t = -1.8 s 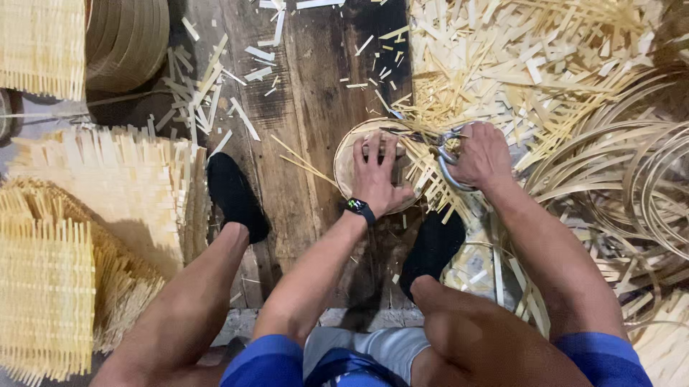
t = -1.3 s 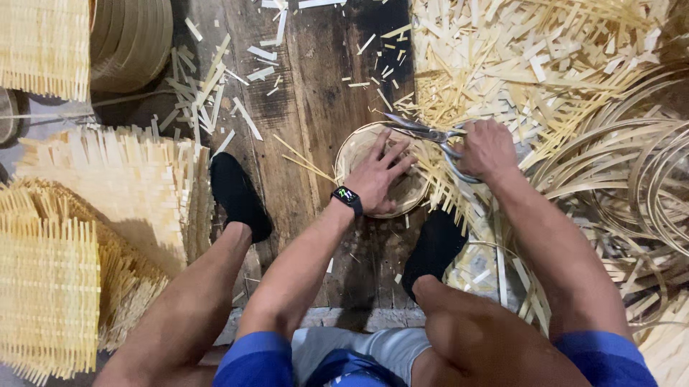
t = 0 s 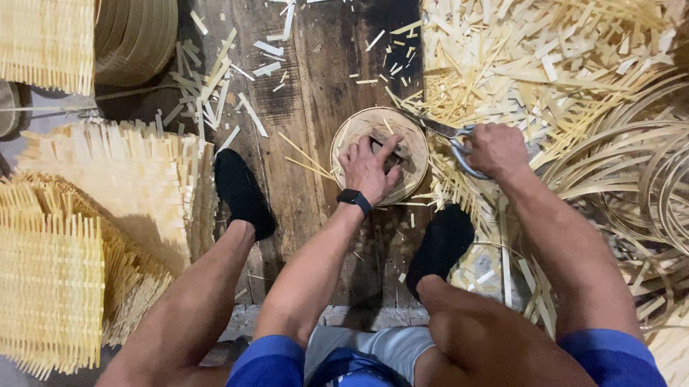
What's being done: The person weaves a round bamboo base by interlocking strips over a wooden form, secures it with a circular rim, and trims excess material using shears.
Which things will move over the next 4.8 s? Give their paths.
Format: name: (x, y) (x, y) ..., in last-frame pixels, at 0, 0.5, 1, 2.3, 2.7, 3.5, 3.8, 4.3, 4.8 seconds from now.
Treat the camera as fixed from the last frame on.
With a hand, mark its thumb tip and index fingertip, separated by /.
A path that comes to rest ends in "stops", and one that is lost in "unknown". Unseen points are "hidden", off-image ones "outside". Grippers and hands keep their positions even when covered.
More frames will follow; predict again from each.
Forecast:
large metal shears: (450, 133) (524, 108) stops
round wooden form with handle: (379, 156) (393, 161) (397, 174) (394, 154) (395, 152) (411, 145) (416, 145) (471, 157) (398, 128)
round woven bamboo tray: (379, 156) (391, 158) (393, 166) (400, 147) (405, 144) (417, 116) (422, 117) (386, 165) outside
left hand: (396, 169)/(400, 135) (381, 117)/(370, 98) (416, 118)/(413, 113) (366, 182)/(374, 178) (368, 182)/(375, 177) (378, 138)/(374, 130) (371, 135)/(377, 120) (338, 169)/(335, 167) (225, 177)/(211, 126)
right hand: (468, 146)/(487, 144) (470, 170)/(490, 155) (457, 148)/(465, 132) (430, 169)/(427, 179) (430, 170)/(427, 179) (402, 169)/(437, 136) (407, 168)/(446, 143) (508, 173)/(494, 159) (432, 130)/(412, 124)

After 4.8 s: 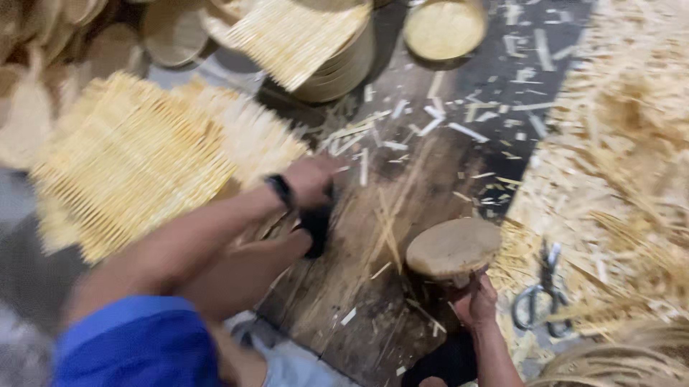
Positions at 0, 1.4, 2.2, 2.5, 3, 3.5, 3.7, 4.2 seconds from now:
square woven bamboo mat: (135, 163) (432, 239) (428, 240) (449, 244) stops
thin bamboo rim hoop: hidden hidden hidden outside (675, 367) (555, 358) (513, 349) (507, 231)
left hand: (330, 198)/(353, 162) (395, 243)/(385, 214) (382, 220)/(369, 199) (382, 197)/(366, 177) (572, 265)/(581, 262) (541, 246)/(550, 267) (539, 235)/(519, 295) (431, 190)/(458, 205)
right hand: (483, 269)/(465, 256) (461, 273)/(465, 269) outside outside outside (605, 301)/(617, 293) (519, 294)/(526, 287) (473, 300)/(480, 293)

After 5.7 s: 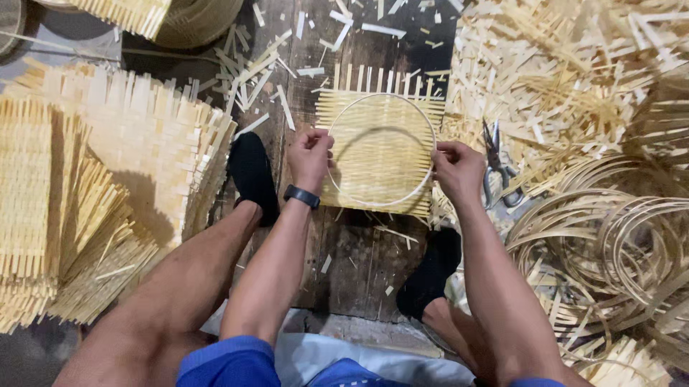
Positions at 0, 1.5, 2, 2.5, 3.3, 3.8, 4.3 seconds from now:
square woven bamboo mat: (379, 145) (379, 145) (386, 143) (399, 152) (389, 155) stops
thin bamboo rim hoop: (381, 149) (380, 160) (381, 155) (394, 161) (381, 160) stops
left hand: (329, 137)/(327, 133) (335, 152)/(329, 150) (383, 121)/(384, 105) (389, 110)/(389, 110) (387, 106)/(374, 112) (383, 105)/(373, 111) (387, 105)/(380, 111)
right hand: (432, 154)/(434, 149) (425, 160)/(430, 157) (344, 201)/(350, 168) (400, 122)/(405, 106) (412, 115)/(409, 113) (417, 109)/(410, 133) (415, 109)/(409, 140)

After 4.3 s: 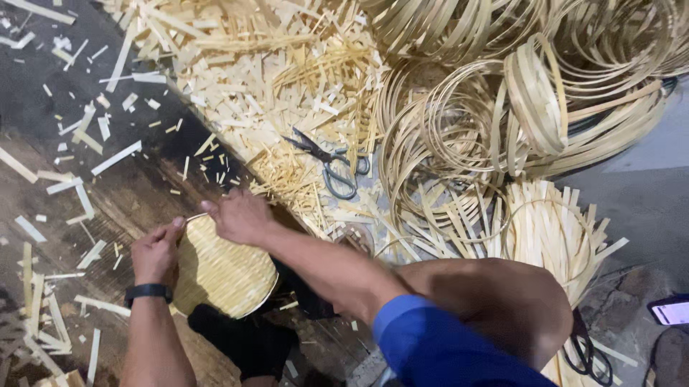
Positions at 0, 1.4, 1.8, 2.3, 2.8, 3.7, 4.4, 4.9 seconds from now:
round wooden form with handle: hidden hidden hidden hidden hidden hidden (210, 232) (233, 282)
square woven bamboo mat: (224, 264) (207, 290) (205, 293) (211, 290) (218, 293) (223, 282) (209, 218) (231, 282)
thin bamboo rim hoop: (224, 264) (210, 287) (207, 289) (212, 285) (219, 287) (223, 276) (214, 220) (233, 282)
left hand: (179, 220)/(180, 227) (154, 305)/(141, 312) (156, 294)/(152, 295) (149, 297)/(154, 292) (152, 300)/(155, 295) (178, 309)/(186, 311) (207, 249)/(198, 240) (279, 285)/(213, 260)
right hand: (202, 206)/(231, 223) (146, 297)/(154, 277) (148, 293)/(146, 287) (145, 284)/(147, 282) (141, 286)/(185, 258) (143, 308)/(164, 287) (411, 173)/(416, 171) (340, 191)/(344, 161)

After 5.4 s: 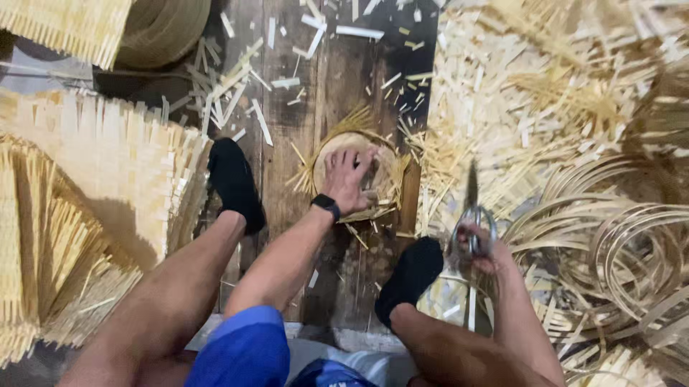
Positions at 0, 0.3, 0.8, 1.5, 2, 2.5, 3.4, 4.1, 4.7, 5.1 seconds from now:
large metal shears: (472, 215) (495, 195) (450, 194) (464, 218) (442, 208) (443, 194) (433, 186) (440, 184) (432, 185) (429, 190)
round wooden form with handle: (355, 174) (356, 171) (359, 177) (358, 188) (358, 190) (375, 191) (377, 202) (378, 195) (373, 197) (371, 199)
square woven bamboo mat: (355, 172) (355, 169) (356, 176) (356, 188) (356, 189) (372, 193) (375, 200) (377, 194) (372, 195) (370, 197)
thin bamboo rim hoop: (355, 174) (355, 171) (357, 178) (355, 188) (355, 191) (371, 192) (377, 202) (378, 195) (373, 196) (371, 198)
left hand: (371, 198)/(375, 145) (376, 204)/(372, 152) (371, 212)/(377, 162) (363, 222)/(376, 178) (379, 208)/(347, 160) (393, 215)/(368, 162) (395, 230)/(385, 167) (365, 222)/(384, 176) (389, 219)/(360, 165) (390, 224)/(365, 165)
right hand: (466, 226)/(469, 224) (465, 215)/(468, 212) (416, 212)/(423, 218) (422, 212)/(425, 217) (429, 221)/(448, 221) (443, 209)/(465, 204) (439, 202)/(462, 190) (451, 199)/(471, 193) (456, 193)/(462, 187) (451, 200)/(456, 198)

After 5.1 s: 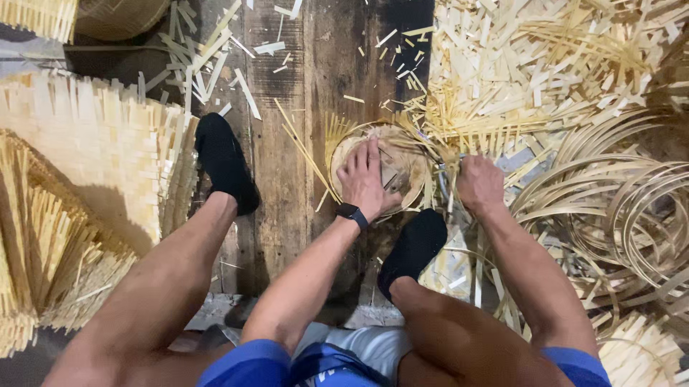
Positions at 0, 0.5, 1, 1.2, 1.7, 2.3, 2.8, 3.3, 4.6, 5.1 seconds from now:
large metal shears: (439, 158) (449, 150) (445, 145) (439, 147) (440, 149) (444, 151) (500, 131) (512, 120) stops
left hand: (398, 198)/(370, 136) (384, 200)/(388, 134) (402, 188)/(378, 129) (396, 198)/(390, 133) (388, 203)/(386, 136) (361, 192)/(399, 146) (371, 191)/(400, 160) (375, 110)/(365, 98) (412, 134)/(409, 126) (333, 152)/(330, 147)
right hand: (463, 168)/(468, 165) (467, 163)/(482, 156) (447, 161)/(475, 153) (452, 162)/(475, 150) (453, 159)/(468, 156) (451, 168)/(473, 158) (481, 151)/(503, 152) (481, 160)/(478, 150) (418, 154)/(423, 160) (418, 169)/(422, 172)

